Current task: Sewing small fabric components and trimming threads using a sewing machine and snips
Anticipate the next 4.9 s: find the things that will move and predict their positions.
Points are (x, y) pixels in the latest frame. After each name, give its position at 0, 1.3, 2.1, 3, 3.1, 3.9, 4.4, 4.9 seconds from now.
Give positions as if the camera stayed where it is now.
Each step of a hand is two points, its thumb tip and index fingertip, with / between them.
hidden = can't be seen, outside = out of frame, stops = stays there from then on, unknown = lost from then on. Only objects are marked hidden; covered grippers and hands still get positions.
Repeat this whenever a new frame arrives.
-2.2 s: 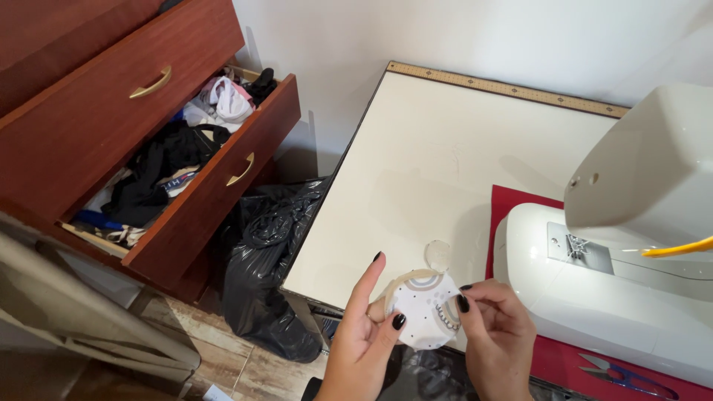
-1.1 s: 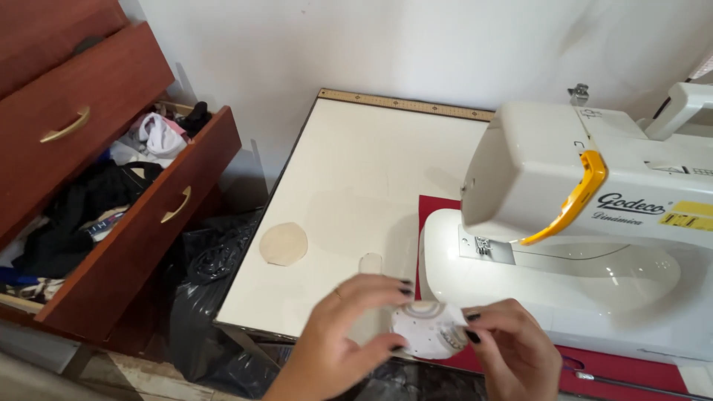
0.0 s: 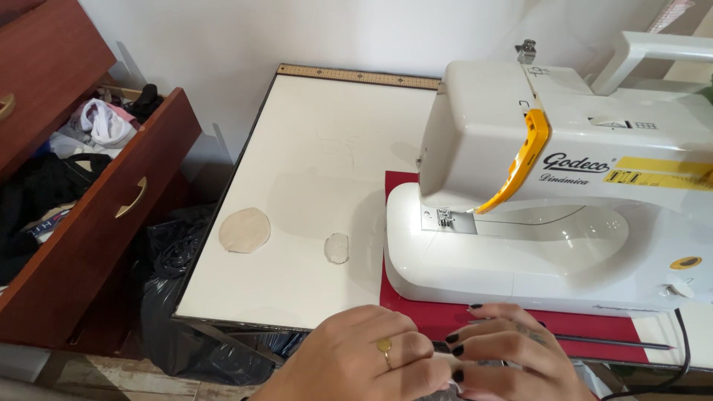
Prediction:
white patterned round fabric piece: (448, 365) (461, 389) (463, 385) (468, 385) (468, 385) (449, 387) (456, 385) (465, 375)
left hand: (445, 367)/(443, 368) (454, 377)/(435, 386) (455, 378)/(447, 374) (462, 378)/(446, 373) (460, 376)/(444, 375) (450, 369)/(447, 359) (437, 361)/(451, 372) (435, 362)/(453, 381)
right hand: (476, 392)/(463, 378) (475, 400)/(476, 396) (474, 385)/(481, 393) (481, 398)/(484, 394) (480, 397)/(481, 391) (469, 367)/(482, 375) (479, 383)/(499, 355) (482, 394)/(489, 380)

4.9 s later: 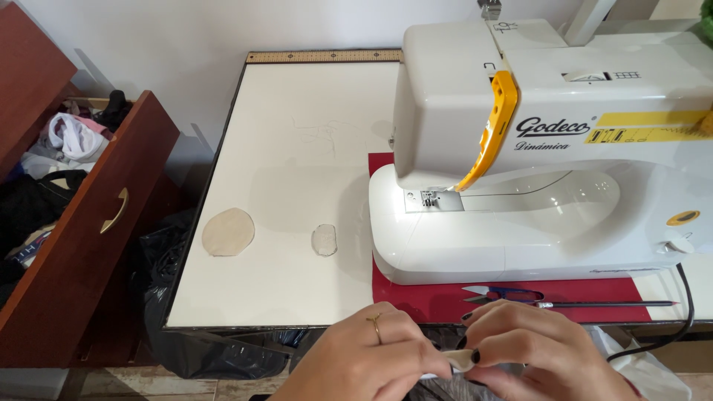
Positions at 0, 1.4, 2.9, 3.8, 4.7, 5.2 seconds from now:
white patterned round fabric piece: (455, 362) (446, 358) (448, 368) (451, 377) (451, 365) (455, 371)
left hand: (422, 351)/(441, 370) (426, 336)/(447, 351) (429, 357)/(433, 359) (428, 348)/(432, 353) (436, 347)/(430, 333) (419, 342)/(424, 341)
right hand: (474, 379)/(479, 364) (463, 366)/(462, 357) (451, 352)/(454, 353) (463, 362)/(467, 354) (462, 339)/(489, 354) (462, 337)/(477, 341)

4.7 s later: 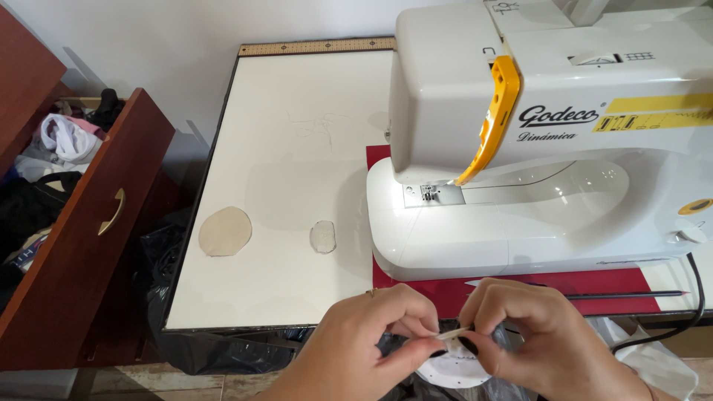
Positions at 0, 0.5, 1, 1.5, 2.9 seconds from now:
white patterned round fabric piece: (453, 362) (457, 367) (454, 364) (456, 360) (462, 349)
left hand: (438, 344)/(431, 330) (420, 339)/(425, 338) (444, 338)/(442, 328) (432, 342)/(443, 348) (449, 382)/(462, 364)
right hand: (464, 334)/(492, 349) (464, 332)/(479, 336) (464, 337)/(480, 317) (480, 349)/(496, 324) (493, 353)/(476, 349)

